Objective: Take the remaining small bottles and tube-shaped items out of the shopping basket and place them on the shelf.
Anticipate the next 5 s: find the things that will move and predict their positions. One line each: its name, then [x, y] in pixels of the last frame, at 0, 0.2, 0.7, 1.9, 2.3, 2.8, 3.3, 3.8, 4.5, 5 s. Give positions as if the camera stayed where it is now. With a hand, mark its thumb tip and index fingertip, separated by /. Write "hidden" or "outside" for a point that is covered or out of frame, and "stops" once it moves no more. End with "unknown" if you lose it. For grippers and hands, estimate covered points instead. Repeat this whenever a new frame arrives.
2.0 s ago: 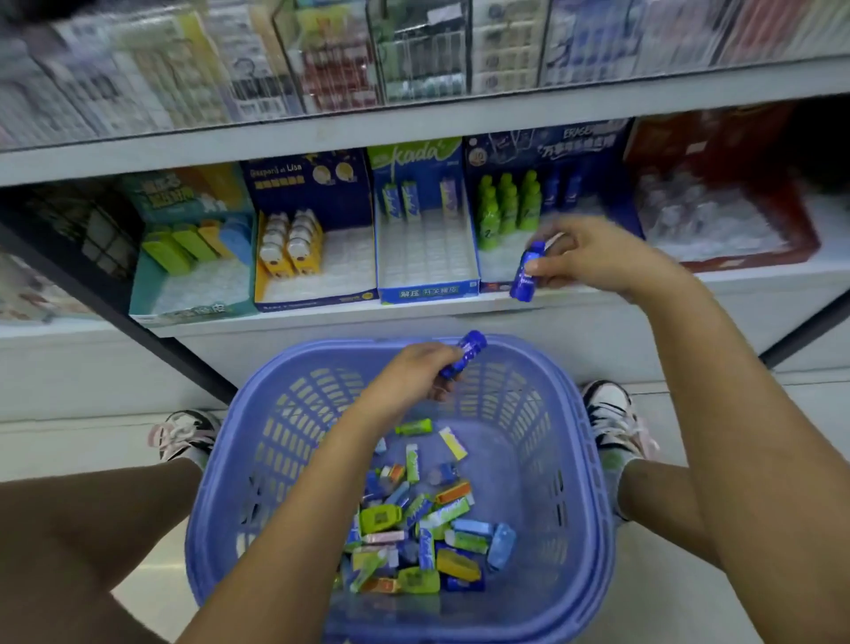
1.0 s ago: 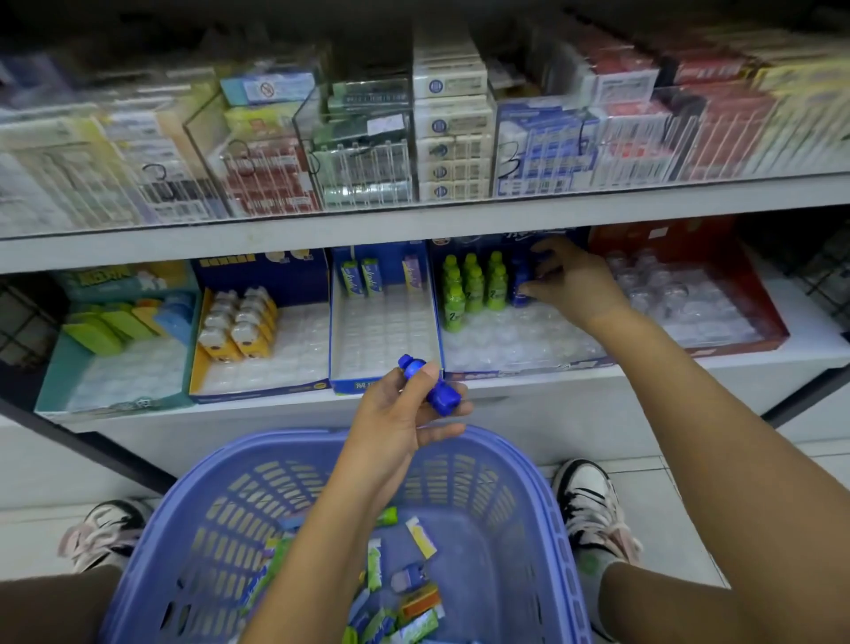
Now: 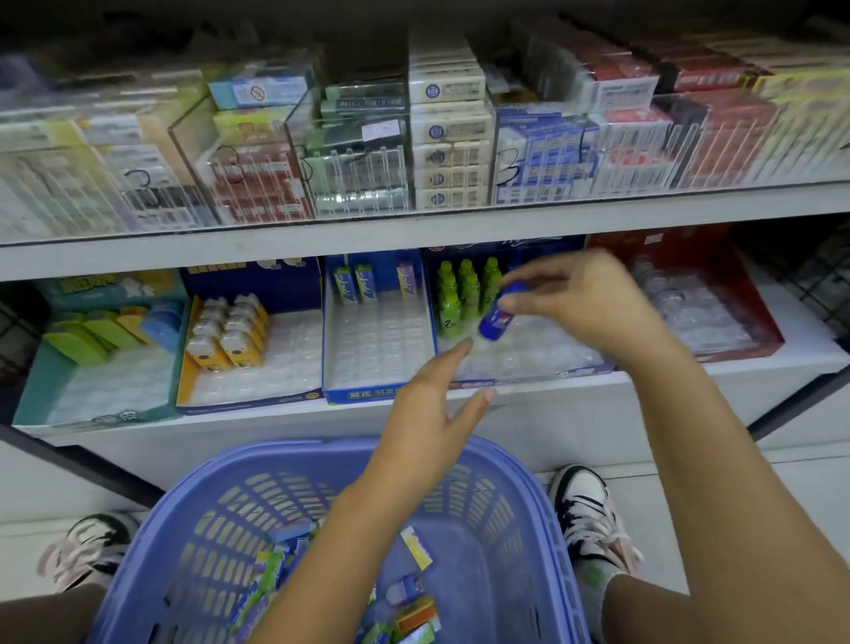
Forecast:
small blue bottle: [502, 311] [572, 272] [558, 270] [553, 274] stops
green and blue Kada stick: hidden hidden hidden hidden hidden hidden [357, 546] [341, 328] [381, 272] [347, 282]
green and blue Kada stick: hidden hidden hidden hidden hidden hidden [323, 513] [260, 426] [304, 398] [311, 399]
left hand: [493, 386]/[486, 333] [514, 406]/[502, 342] [511, 411]/[499, 344] outside/[362, 625] [366, 633]/[342, 640] [346, 567]/[340, 570] [332, 543]/[327, 551] [247, 400]/[265, 429] [276, 401]/[301, 399] [285, 402]/[306, 395]
right hand: [498, 303]/[497, 282] [567, 265]/[569, 247] [554, 272]/[551, 255] outside outside outside [348, 550]/[342, 559] [345, 326]/[358, 309] [375, 257]/[386, 252] [349, 272]/[355, 261]

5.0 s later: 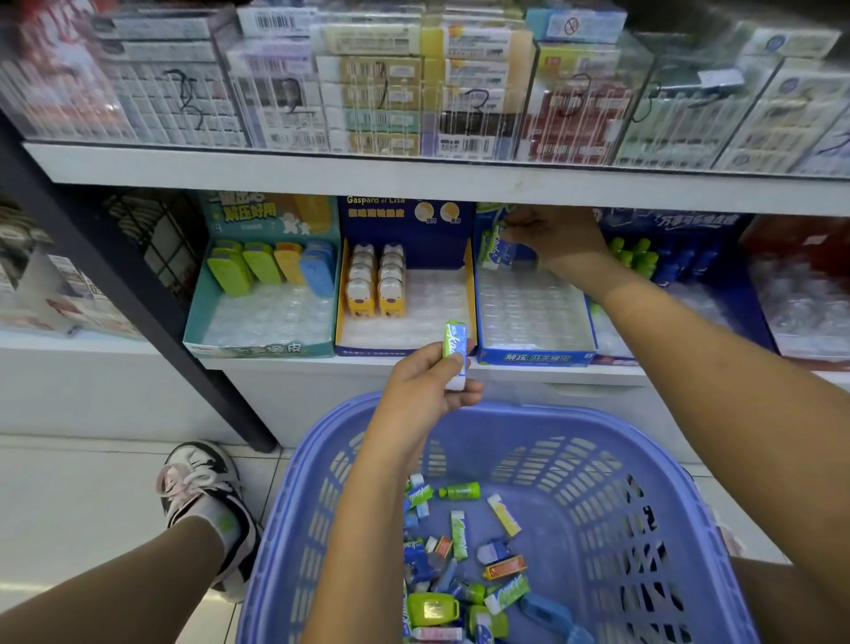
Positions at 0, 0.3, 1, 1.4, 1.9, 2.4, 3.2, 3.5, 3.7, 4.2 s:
green and blue Kada stick: [456, 356] [463, 351] [471, 327] [535, 254] [513, 252] stops
left hand: [458, 353]/[478, 349] [464, 351]/[474, 344] [475, 328]/[470, 320] [532, 340]/[519, 292] [548, 377]/[540, 319] [550, 379]/[541, 323] [445, 559]/[446, 559] [398, 522]/[401, 500] [397, 527]/[402, 502] [407, 532]/[421, 505]
right hand: [503, 235]/[505, 225] [496, 232]/[498, 223] [492, 253]/[486, 247] [551, 234]/[550, 232] [518, 231]/[512, 231] [512, 239]/[502, 238] [509, 609]/[512, 598] [471, 578]/[450, 567] [466, 585]/[441, 566] [476, 621]/[503, 573]

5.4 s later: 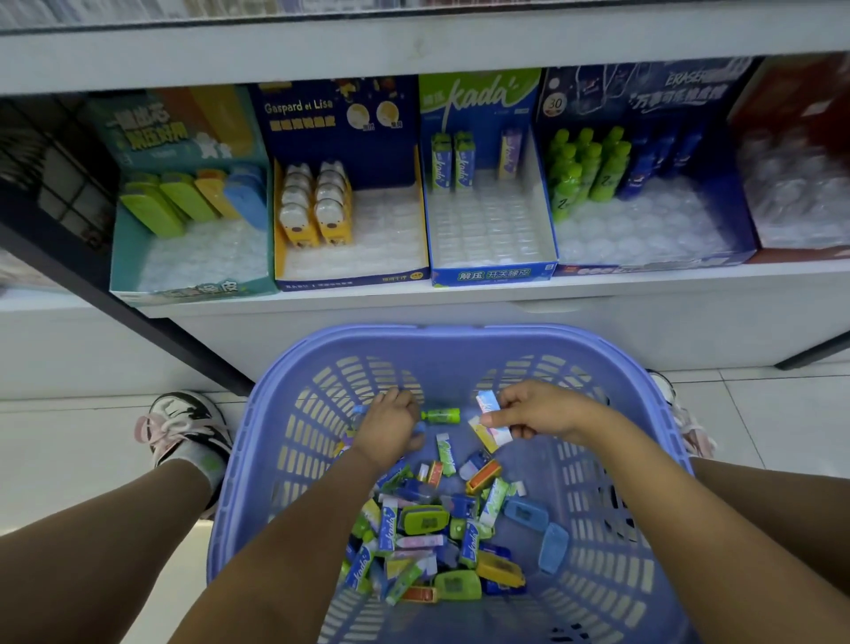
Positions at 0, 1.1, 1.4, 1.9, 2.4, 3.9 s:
pink and light blue Kada stick: [494, 417] [493, 142] [488, 158] [488, 147] stops
pink and light blue Kada stick: [416, 428] [452, 287] [455, 274] [473, 239] [501, 146] [489, 160]
left hand: [422, 428]/[415, 412] [443, 260]/[484, 287] [443, 263]/[479, 260] [473, 239]/[472, 228] [506, 293]/[486, 233] [379, 467]/[382, 455]
right hand: [479, 421]/[496, 424] [497, 125]/[495, 123] [489, 134]/[494, 131] [467, 200]/[462, 205] [514, 131]/[511, 125] [479, 453]/[489, 430]

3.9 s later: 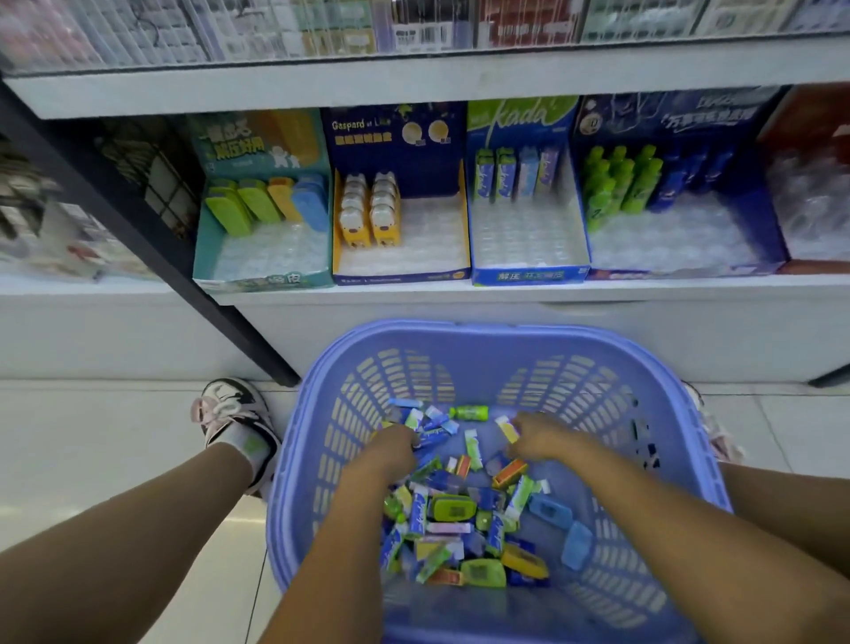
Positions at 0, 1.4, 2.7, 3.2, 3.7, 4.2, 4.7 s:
yellow and purple Kada stick: [507, 429] [567, 248] [549, 169] stops
pink and light blue Kada stick: hidden [488, 313] [478, 254] [523, 210] [530, 172] [528, 180] [528, 178]
left hand: [411, 455]/[413, 446] [490, 318]/[487, 330] [474, 258]/[484, 262] [514, 252]/[524, 246] [522, 294]/[509, 248] [523, 298]/[512, 250] [430, 386]/[431, 387]
right hand: [506, 449]/[516, 429] [558, 259]/[570, 243] [520, 209]/[509, 172] [522, 219]/[514, 193] [537, 152]/[538, 145] [534, 168]/[535, 161] [479, 408]/[486, 406]

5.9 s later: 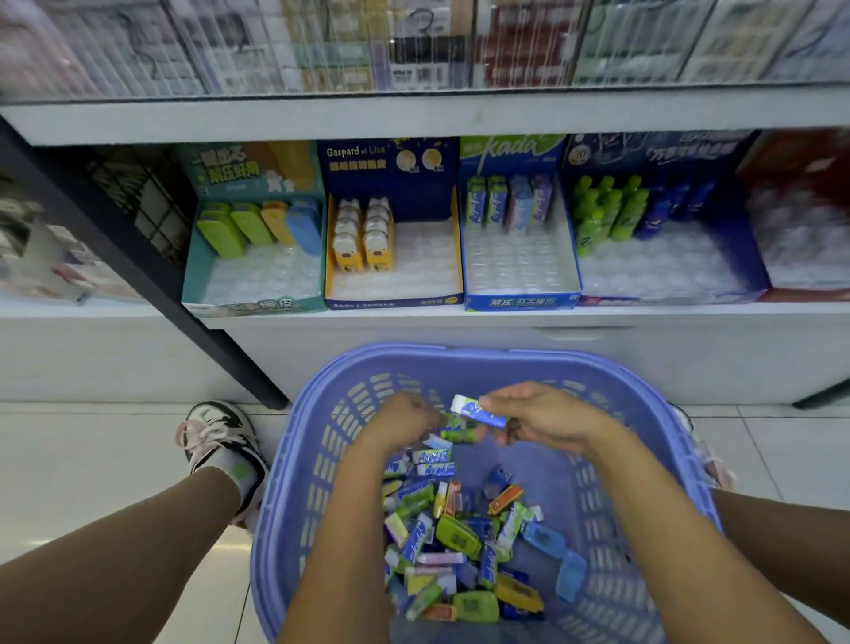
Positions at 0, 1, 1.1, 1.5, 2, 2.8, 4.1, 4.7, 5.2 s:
green and blue Kada stick: [479, 412] [476, 210] stops
green and blue Kada stick: [449, 421] [430, 298] [431, 298] [453, 283] [515, 202] [500, 204] [497, 211] stops
green and blue Kada stick: hidden hidden hidden hidden hidden hidden [505, 534] [500, 446] [540, 316]
green and blue Kada stick: hidden hidden hidden hidden hidden hidden [434, 441] [438, 445] [480, 371]
left hand: [442, 420]/[433, 426] [427, 286]/[422, 281] [426, 283]/[425, 279] [454, 283]/[449, 268] [517, 322]/[497, 261] [516, 316]/[497, 263] [420, 461]/[427, 441] [438, 462]/[439, 448] [493, 355]/[483, 358]
right hand: [477, 404]/[472, 419] [477, 204]/[478, 194] [476, 203]/[478, 192] [441, 248]/[472, 256] [521, 189]/[528, 177] [502, 187]/[504, 176] [516, 513]/[511, 520] [493, 434]/[498, 449] [527, 300]/[503, 297]

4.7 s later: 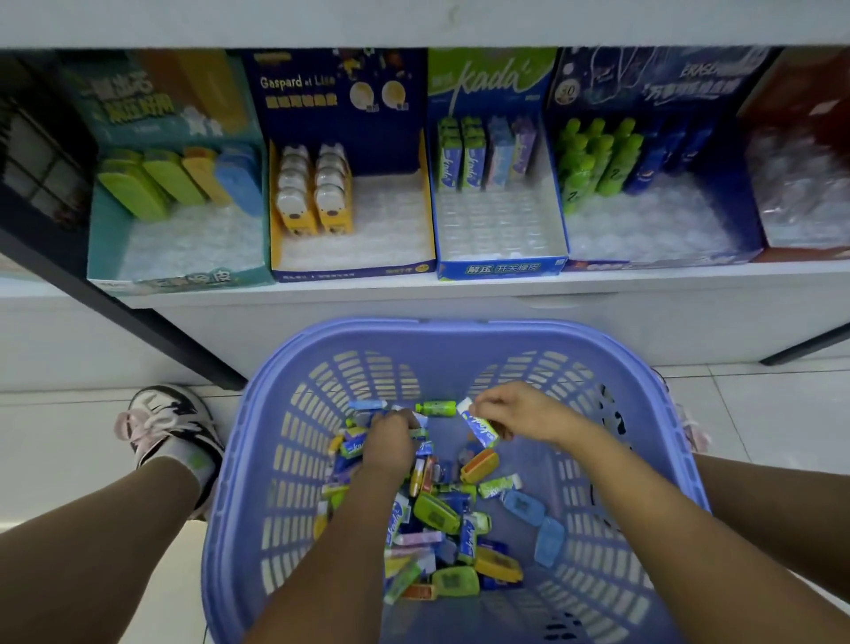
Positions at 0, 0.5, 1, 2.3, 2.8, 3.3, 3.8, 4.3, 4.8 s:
green and blue Kada stick: [478, 422] [524, 285] [464, 170] [452, 176] stops
green and blue Kada stick: [413, 420] [456, 347] [418, 278] [496, 154] [478, 167] [477, 180] stops
left hand: [413, 437]/[413, 423] [470, 330]/[459, 334] [426, 262]/[425, 245] [495, 283]/[480, 225] [499, 285]/[478, 226] [498, 287]/[479, 228] [424, 328]/[427, 338] [399, 447]/[412, 429] [413, 444]/[408, 440]
right hand: [471, 410]/[476, 426] [510, 268]/[482, 265] [470, 153]/[476, 134] [502, 142]/[509, 125] [484, 148]/[484, 131] [484, 162]/[481, 151] [457, 373]/[456, 367] [477, 476]/[476, 489] [492, 482]/[484, 469]

